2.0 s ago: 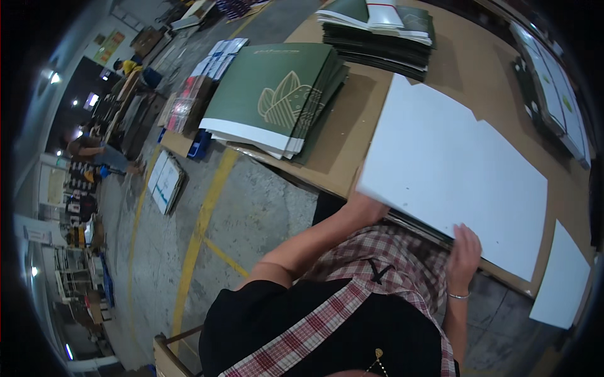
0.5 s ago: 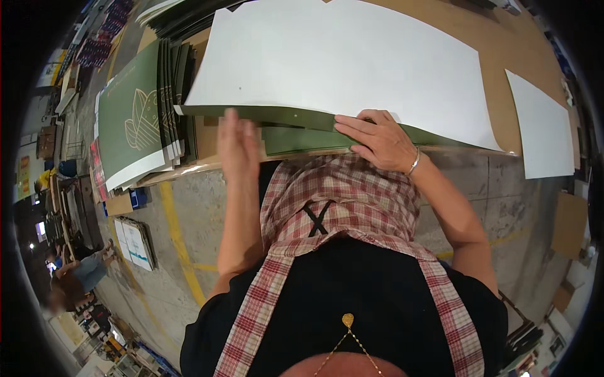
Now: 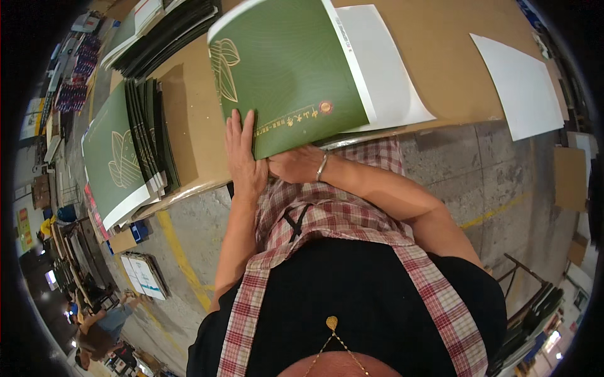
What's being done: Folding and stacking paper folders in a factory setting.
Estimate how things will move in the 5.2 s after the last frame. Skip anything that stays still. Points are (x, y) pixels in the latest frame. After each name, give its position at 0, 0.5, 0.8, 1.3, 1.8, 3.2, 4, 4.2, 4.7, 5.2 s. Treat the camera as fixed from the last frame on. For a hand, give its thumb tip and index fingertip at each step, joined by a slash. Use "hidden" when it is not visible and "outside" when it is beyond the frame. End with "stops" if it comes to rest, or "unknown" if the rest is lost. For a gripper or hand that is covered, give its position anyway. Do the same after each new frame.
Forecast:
green and white printed paper folder: (293, 80) (303, 81) (299, 86) (298, 86) (286, 83) (277, 91) stops
left hand: (259, 142)/(249, 112) (262, 151)/(270, 113) (291, 136)/(294, 102) (313, 135)/(329, 101) (300, 127)/(327, 93) (304, 123)/(337, 98) (305, 127)/(338, 106) (305, 127)/(337, 108) (305, 128)/(334, 112) (348, 128)/(323, 95)
right hand: (281, 174)/(273, 163) (379, 112)/(380, 117) (369, 119)/(368, 123) (385, 124)/(388, 113) (378, 115)/(380, 107) (365, 125)/(358, 95) (361, 130)/(349, 104) (360, 132)/(347, 106) (361, 136)/(346, 110) (364, 121)/(352, 94)

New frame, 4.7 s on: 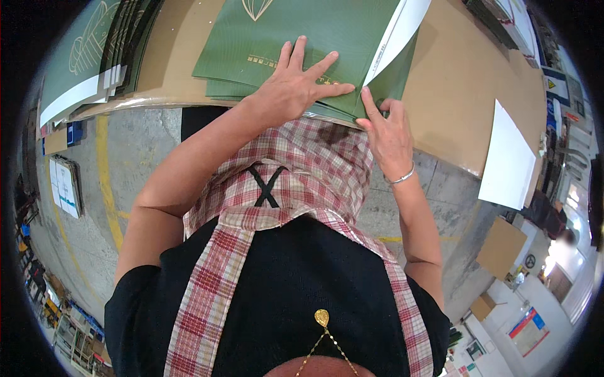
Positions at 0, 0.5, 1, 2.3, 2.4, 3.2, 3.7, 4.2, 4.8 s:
green and white printed paper folder: (305, 34) (306, 34) (303, 36) (310, 39) (310, 38) (310, 42) (313, 41) (317, 25) (332, 31)
left hand: (310, 84)/(350, 86) (353, 108)/(349, 64) (355, 109)/(353, 63) (361, 63)/(362, 25) (359, 57)/(359, 21) (357, 60)/(360, 25) (341, 39)/(356, 16) (255, 37)/(216, 16) (272, 30)/(237, 14)
right hand: (360, 122)/(363, 92) (373, 111)/(379, 82) (374, 64)/(392, 37) (381, 44)/(397, 22) (380, 44)/(396, 22) (380, 19)/(392, 4) (331, 140)/(345, 105) (393, 62)/(393, 61) (395, 80)/(393, 72)

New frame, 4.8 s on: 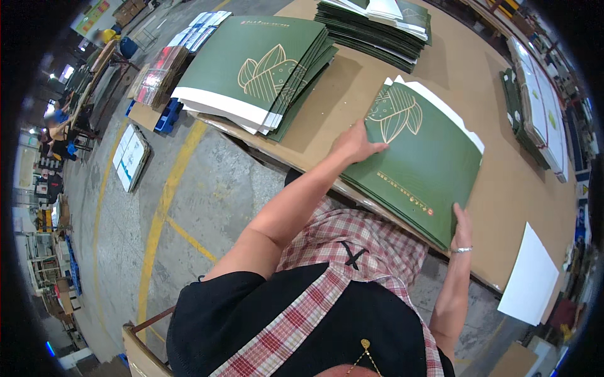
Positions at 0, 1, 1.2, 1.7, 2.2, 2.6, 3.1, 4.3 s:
green and white printed paper folder: (420, 158) (465, 29) outside (246, 70) (260, 68) (258, 68) (243, 73) (255, 77)
left hand: (385, 147)/(362, 121) (288, 74)/(278, 57) (200, 124)/(194, 113) (212, 101)/(184, 110) (224, 112)/(197, 107) (374, 181)/(388, 140) (271, 90)/(269, 69) (243, 71)/(232, 59)
right hand: (454, 206)/(453, 199) (530, 102)/(542, 88) outside (324, 45)/(302, 41) (357, 78)/(331, 50) (410, 300)/(415, 296) (414, 290)/(417, 296) (315, 72)/(312, 52)

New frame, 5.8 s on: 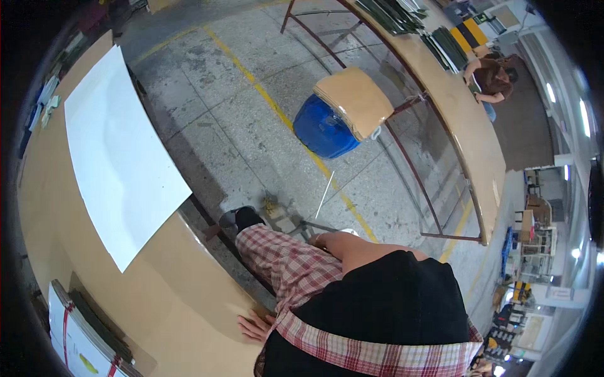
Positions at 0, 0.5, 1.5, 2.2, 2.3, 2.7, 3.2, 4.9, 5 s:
green and white printed paper folder: (118, 160) (118, 160) (174, 304) (198, 328) (197, 329) (210, 351) (190, 337) (215, 336) (216, 336)
left hand: (262, 315)/(246, 311) (271, 348)/(258, 343) (248, 358)/(227, 365) (268, 365)/(266, 371) (264, 366)/(261, 373) outside (253, 359)/(238, 376) (255, 346)/(234, 356) (255, 345)/(232, 355)
right hand: (309, 234)/(316, 236) (280, 226)/(287, 222) (271, 345)/(257, 352) (227, 333)/(222, 335) (230, 338)/(226, 341) (252, 350)/(250, 358) (271, 343)/(270, 350) (218, 320)/(210, 314) (218, 320)/(206, 314)

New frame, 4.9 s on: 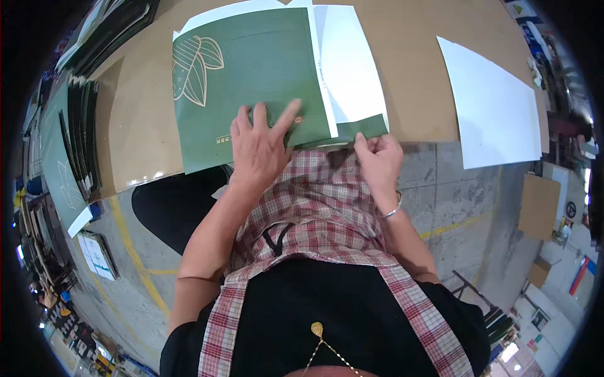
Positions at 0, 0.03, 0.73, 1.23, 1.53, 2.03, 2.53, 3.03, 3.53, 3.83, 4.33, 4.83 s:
green and white printed paper folder: (274, 80) (272, 80) (250, 90) (245, 91) (246, 92) (245, 96) (242, 90) (242, 91) (237, 91) (241, 91) (246, 91) (245, 81)
left hand: (279, 144)/(290, 107) (280, 145)/(293, 105) (273, 125)/(308, 98) (269, 127)/(307, 101) (269, 130)/(308, 104) (277, 132)/(305, 109) (317, 127)/(291, 90) (318, 129)/(294, 90) (321, 132)/(295, 92) unknown
right hand: (357, 134)/(363, 127) (356, 134)/(366, 122) (341, 135)/(336, 102) (335, 135)/(329, 111) (333, 137)/(325, 115) unknown

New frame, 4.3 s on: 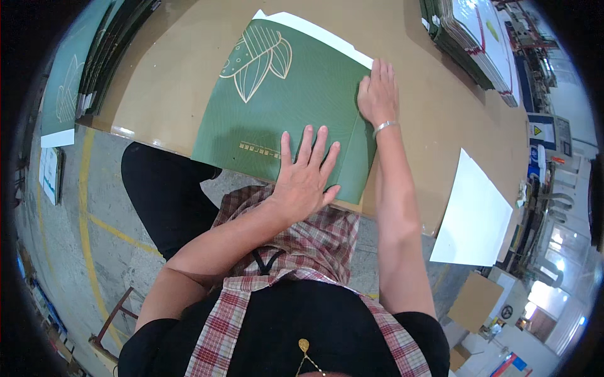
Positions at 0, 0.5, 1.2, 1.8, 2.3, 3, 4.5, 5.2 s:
green and white printed paper folder: (288, 108) (302, 103) (332, 122) hidden hidden (329, 193) stops
green and white printed paper folder: (472, 215) (472, 215) (478, 200) (345, 130) (325, 138) (329, 129) (342, 135) (328, 129)
right hand: (366, 77)/(378, 60) (348, 216)/(348, 188) (449, 211)/(452, 196) (342, 205)/(346, 180) (324, 217)/(328, 204) (298, 194)/(292, 176) (376, 206)/(364, 208) (362, 209)/(382, 186)

